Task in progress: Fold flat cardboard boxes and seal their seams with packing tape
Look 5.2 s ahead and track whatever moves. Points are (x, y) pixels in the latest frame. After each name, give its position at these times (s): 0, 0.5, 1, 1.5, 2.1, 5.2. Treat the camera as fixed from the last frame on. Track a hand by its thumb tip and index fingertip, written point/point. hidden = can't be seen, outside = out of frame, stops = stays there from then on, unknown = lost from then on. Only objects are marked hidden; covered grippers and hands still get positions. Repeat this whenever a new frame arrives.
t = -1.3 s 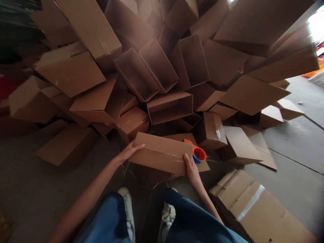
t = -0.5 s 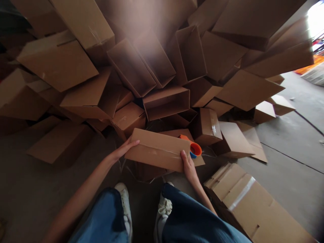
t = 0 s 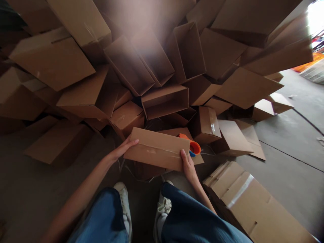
taped brown cardboard box: (156, 149) (157, 150) (157, 150) (158, 151) (156, 150) (125, 2)
orange and blue tape dispenser: (193, 146) (193, 146) (193, 146) (193, 146) (193, 146) (185, 142)
right hand: (182, 150)/(180, 144) (182, 150)/(180, 143) (184, 151)/(180, 145) (184, 151)/(181, 145) (182, 151)/(179, 146) (182, 145)/(187, 137)

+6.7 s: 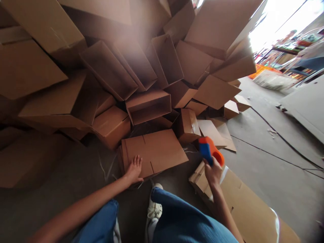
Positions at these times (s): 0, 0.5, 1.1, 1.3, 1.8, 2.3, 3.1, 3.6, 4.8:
orange and blue tape dispenser: (210, 151) (232, 191) (234, 195) stops
foldable brown cardboard box: (154, 153) (156, 153) (155, 153) (158, 152) (154, 156) (142, 167) (139, 167) (142, 155) (148, 153)
left hand: (142, 181)/(141, 159) (141, 181)/(141, 160) (140, 180)/(142, 161) (140, 176)/(142, 158) (143, 161)/(141, 160) (149, 159)/(153, 145) (142, 158)/(146, 139) (120, 146)/(123, 131) (123, 143)/(107, 155)
right hand: (205, 158)/(209, 155) (221, 189)/(241, 187) (169, 166)/(166, 158) (163, 169)/(161, 159) (169, 144)/(164, 142) (153, 159)/(144, 157) (146, 156)/(155, 142) (166, 149)/(166, 153) (175, 153)/(175, 130)

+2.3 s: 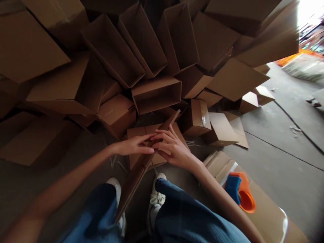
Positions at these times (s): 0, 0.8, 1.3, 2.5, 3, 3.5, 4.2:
foldable brown cardboard box: (147, 159) (144, 158) (147, 146) (154, 144) (156, 143) (158, 147) (155, 150)
left hand: (154, 150)/(159, 136) (147, 149)/(151, 130) (125, 135)/(128, 120) (128, 133)/(112, 144) (129, 129)/(119, 141) (137, 137)/(124, 147) (150, 145)/(135, 158)
right hand: (158, 151)/(149, 148) (151, 147)/(161, 133) (172, 141)/(173, 145) (182, 146)/(184, 122) (193, 145)/(183, 125) (186, 147)/(179, 133) (167, 152)/(171, 149)

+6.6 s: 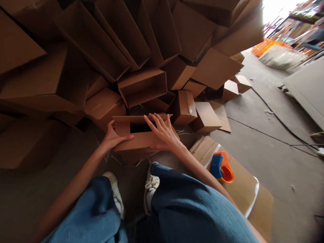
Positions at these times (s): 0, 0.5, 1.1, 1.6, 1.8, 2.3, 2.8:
left hand: (133, 135)/(114, 120) (133, 136)/(118, 123) (119, 128)/(121, 125) (119, 130)/(120, 124) (119, 130)/(120, 124) (120, 133)/(120, 125) (121, 135)/(119, 126)
right hand: (149, 145)/(145, 116) (150, 147)/(145, 129) (149, 134)/(143, 131) (148, 133)/(144, 131) (149, 132)/(144, 131) (149, 131)/(148, 133) (147, 131)/(145, 132)

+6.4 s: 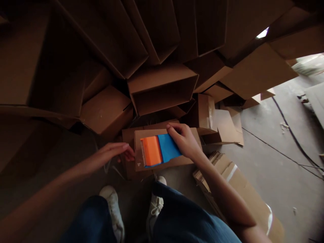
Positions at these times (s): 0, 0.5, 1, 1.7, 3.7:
orange and blue tape dispenser: (159, 149) (147, 147) (146, 150) (140, 155) hidden
left hand: (131, 144)/(134, 157) (141, 151)/(138, 162) (143, 169)/(140, 163) (139, 160)/(132, 162) (127, 156)/(110, 152)
right hand: (166, 125)/(176, 136) (166, 127)/(175, 139) (166, 127)/(174, 140) (162, 131)/(176, 146) unknown

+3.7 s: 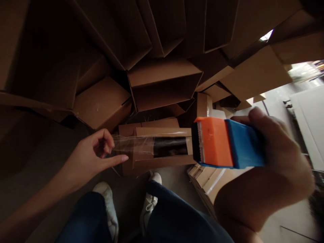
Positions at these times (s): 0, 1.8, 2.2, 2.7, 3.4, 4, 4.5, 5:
orange and blue tape dispenser: hidden hidden (188, 145) (186, 143) (179, 147) stops
left hand: (126, 155)/(107, 149) (134, 144)/(126, 138) (136, 146)/(125, 137) (129, 137)/(116, 141) (116, 146)/(105, 156) (105, 137)/(107, 149) (104, 132)/(109, 141) (110, 138)/(109, 151)

